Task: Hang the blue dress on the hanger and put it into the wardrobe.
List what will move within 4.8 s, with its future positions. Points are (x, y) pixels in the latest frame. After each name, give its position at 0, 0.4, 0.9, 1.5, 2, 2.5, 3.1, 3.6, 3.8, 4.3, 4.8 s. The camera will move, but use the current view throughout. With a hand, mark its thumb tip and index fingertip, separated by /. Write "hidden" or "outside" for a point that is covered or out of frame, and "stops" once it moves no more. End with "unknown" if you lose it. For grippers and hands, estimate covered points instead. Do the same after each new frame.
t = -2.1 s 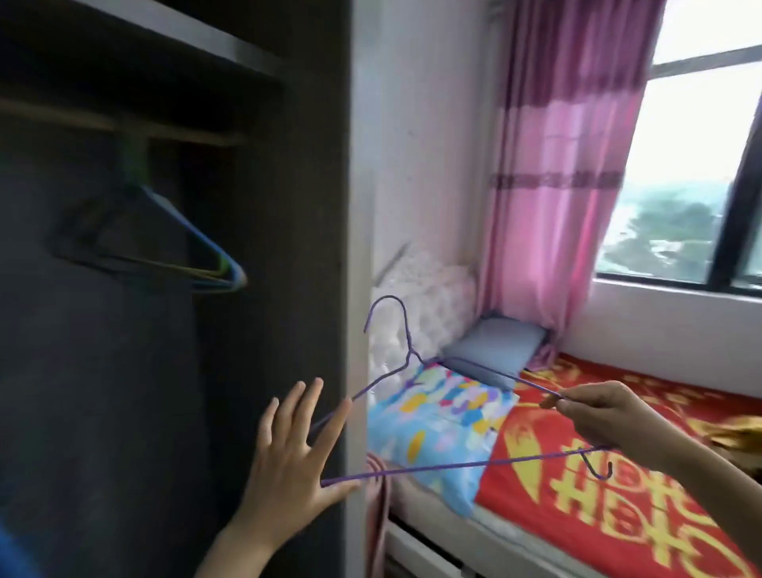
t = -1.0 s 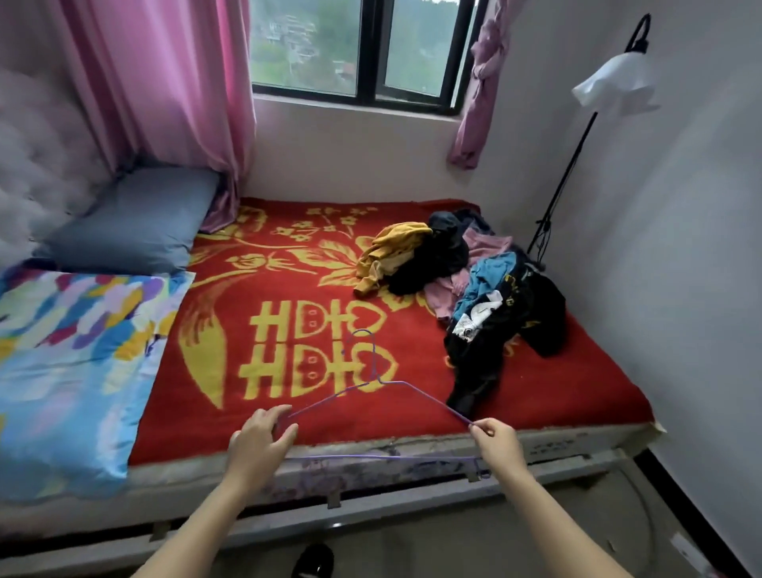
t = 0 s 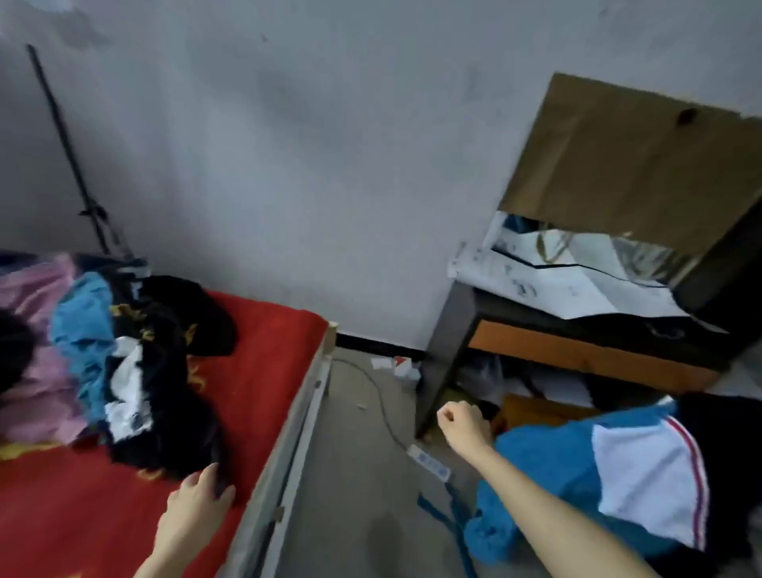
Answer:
blue dress: (548, 471) (548, 471) (548, 471) (557, 439) (512, 404) (493, 372) (336, 390) outside outside outside outside
left hand: (233, 484)/(214, 460) (482, 431)/(469, 403) (546, 442)/(537, 417) (501, 396)/(496, 389) (494, 386)/(488, 371) (425, 346)/(429, 354) (196, 272)/(192, 267) unknown
right hand: (446, 411)/(443, 429) (673, 464)/(665, 460) (653, 445)/(653, 429) (610, 424)/(607, 429) (517, 332)/(509, 328) (550, 272)/(541, 260) (430, 242)/(437, 259) (86, 301)/(92, 315) outside (25, 372)/(41, 366) outside

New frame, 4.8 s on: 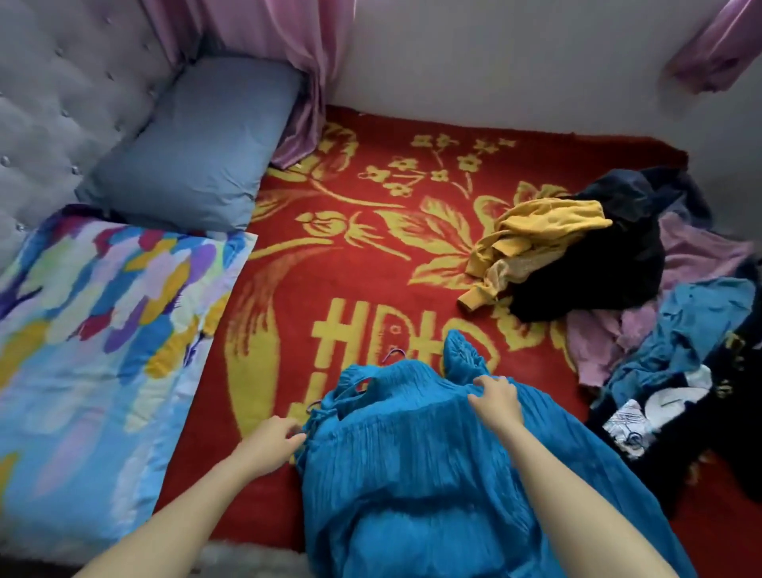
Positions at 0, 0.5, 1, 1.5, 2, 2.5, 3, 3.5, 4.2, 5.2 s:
blue dress: (458, 489) (438, 458) (431, 466) (490, 517) outside outside outside (100, 534) (233, 544) (274, 527)
left hand: (303, 434)/(300, 437) (295, 442)/(296, 441) (301, 444)/(304, 444) (343, 433)/(368, 450) (223, 561)/(232, 548) outside outside unknown
right hand: (475, 395)/(477, 382) (395, 392)/(411, 357) (410, 408)/(406, 395) (382, 529)/(367, 489) (327, 513)/(333, 489) outside/(220, 528) (228, 448)/(230, 462) (112, 468)/(28, 448) (137, 508)/(144, 425) (356, 495)/(353, 460)

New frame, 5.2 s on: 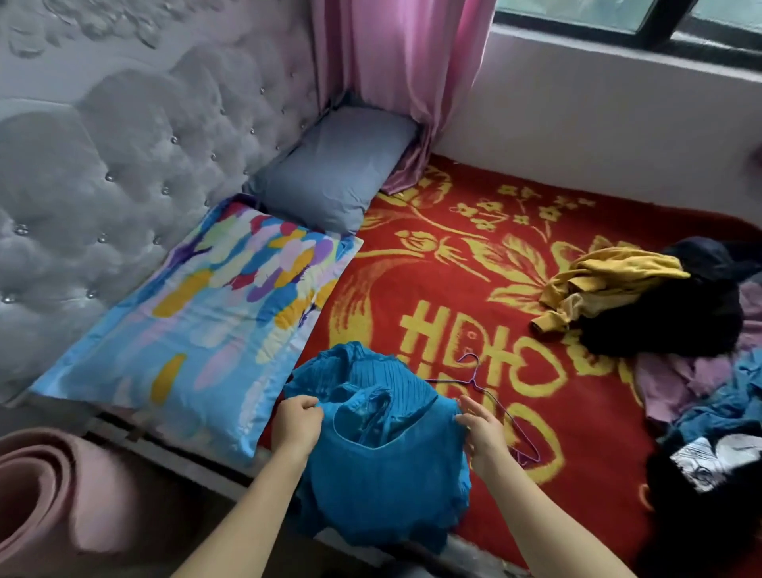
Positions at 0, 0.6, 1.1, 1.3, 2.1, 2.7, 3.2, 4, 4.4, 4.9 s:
purple wire hanger: (479, 399) (479, 399) (472, 401) (472, 408) (479, 317) (518, 202) (543, 134) (591, 87) (604, 63) (628, 78)
blue dress: (375, 447) (405, 421) (406, 413) (407, 412) (411, 408) (389, 303) (379, 266) (378, 255) (368, 269) (398, 241)
left hand: (315, 412)/(314, 407) (348, 386)/(346, 376) (345, 394)/(345, 381) (347, 392)/(349, 378) (349, 308)/(347, 299) (343, 161)/(348, 146) (395, 55)/(409, 35) (365, 70)/(377, 62) (353, 101)/(372, 92) (410, 60)/(435, 42)
right hand: (456, 424)/(455, 399) (506, 428)/(504, 424) (486, 441)/(498, 399) (504, 438)/(508, 410) (554, 364)/(549, 316) (574, 271)/(603, 202) (563, 222)/(621, 154) (668, 121)/(737, 70) (696, 131)/outside (679, 142)/outside

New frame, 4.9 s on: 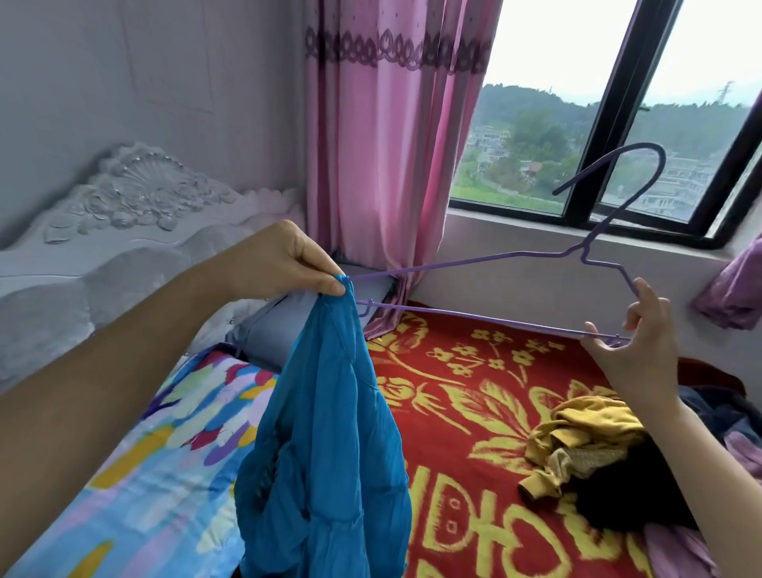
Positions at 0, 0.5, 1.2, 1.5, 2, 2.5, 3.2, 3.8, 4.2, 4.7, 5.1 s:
purple wire hanger: (530, 284) (491, 310) (481, 327) (499, 342) (514, 347) (456, 354) (398, 245) (265, 240) (254, 251) (261, 254) (251, 264)
blue dress: (324, 447) (330, 460) (341, 465) (349, 461) (344, 469) (372, 472) (299, 403) (247, 416) (280, 418) (319, 427) (314, 443)
left hand: (340, 288)/(354, 282) (326, 319)/(345, 315) (330, 322)/(339, 312) (337, 333)/(350, 311) (338, 330)/(355, 304) (383, 342)/(394, 329) (281, 218)/(306, 203) (148, 237)/(167, 203) (155, 263)/(180, 242) (158, 279)/(172, 247) (126, 308)/(155, 288)
right hand: (583, 334)/(624, 281) (549, 383)/(570, 315) (543, 413)/(550, 336) (559, 433)/(571, 360) (553, 414)/(588, 361) (511, 414)/(534, 354) (437, 371)/(427, 353) (355, 365)/(360, 361) (421, 403)/(412, 364) (464, 343)/(479, 339) (470, 311)/(477, 314)

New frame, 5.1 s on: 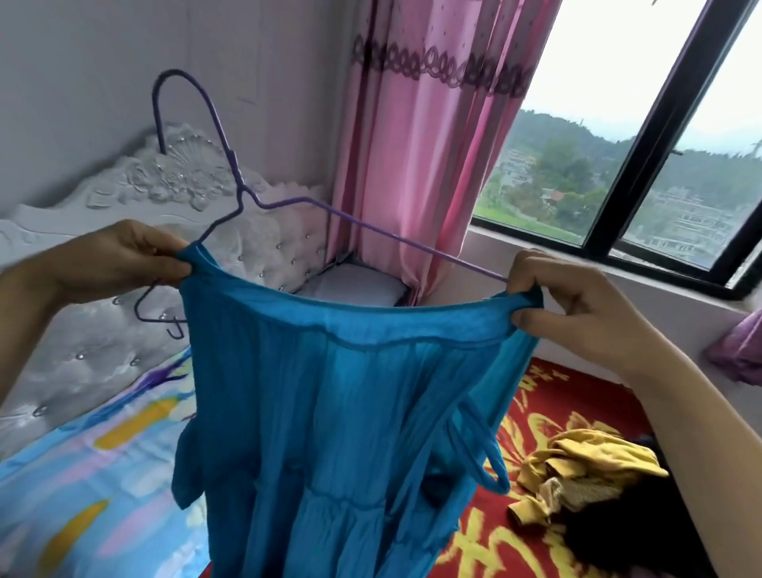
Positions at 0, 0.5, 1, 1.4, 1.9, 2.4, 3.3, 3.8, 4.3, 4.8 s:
purple wire hanger: (292, 250) (370, 303) (352, 288) outside hidden hidden hidden hidden hidden hidden
blue dress: (339, 423) (350, 460) (337, 447) (143, 562) hidden hidden hidden hidden hidden hidden
left hand: (178, 275)/(201, 260) (263, 276)/(285, 260) (180, 307)/(204, 289) outside unknown
right hand: (505, 318)/(513, 321) (432, 273)/(429, 303) (403, 266)/(417, 299) (117, 317)/(160, 331) unknown

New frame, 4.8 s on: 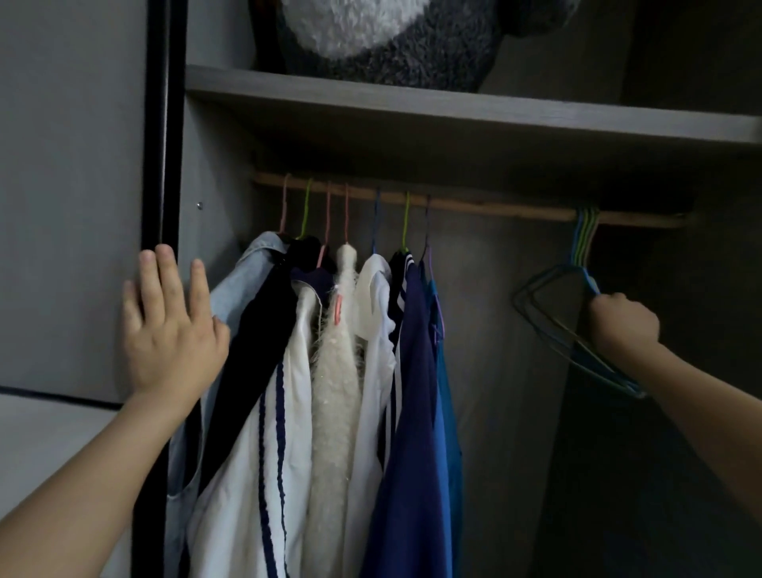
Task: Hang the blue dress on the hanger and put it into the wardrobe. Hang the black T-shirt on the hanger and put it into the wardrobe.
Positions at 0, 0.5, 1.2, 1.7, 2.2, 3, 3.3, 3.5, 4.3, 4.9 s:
blue wire hanger: (580, 316) (579, 292) (711, 413) hidden hidden hidden hidden hidden hidden hidden
left hand: (209, 309)/(190, 254) (204, 320)/(194, 269) (581, 476)/(580, 389) unknown
right hand: (600, 327)/(601, 312) (614, 294)/(611, 279) outside unknown

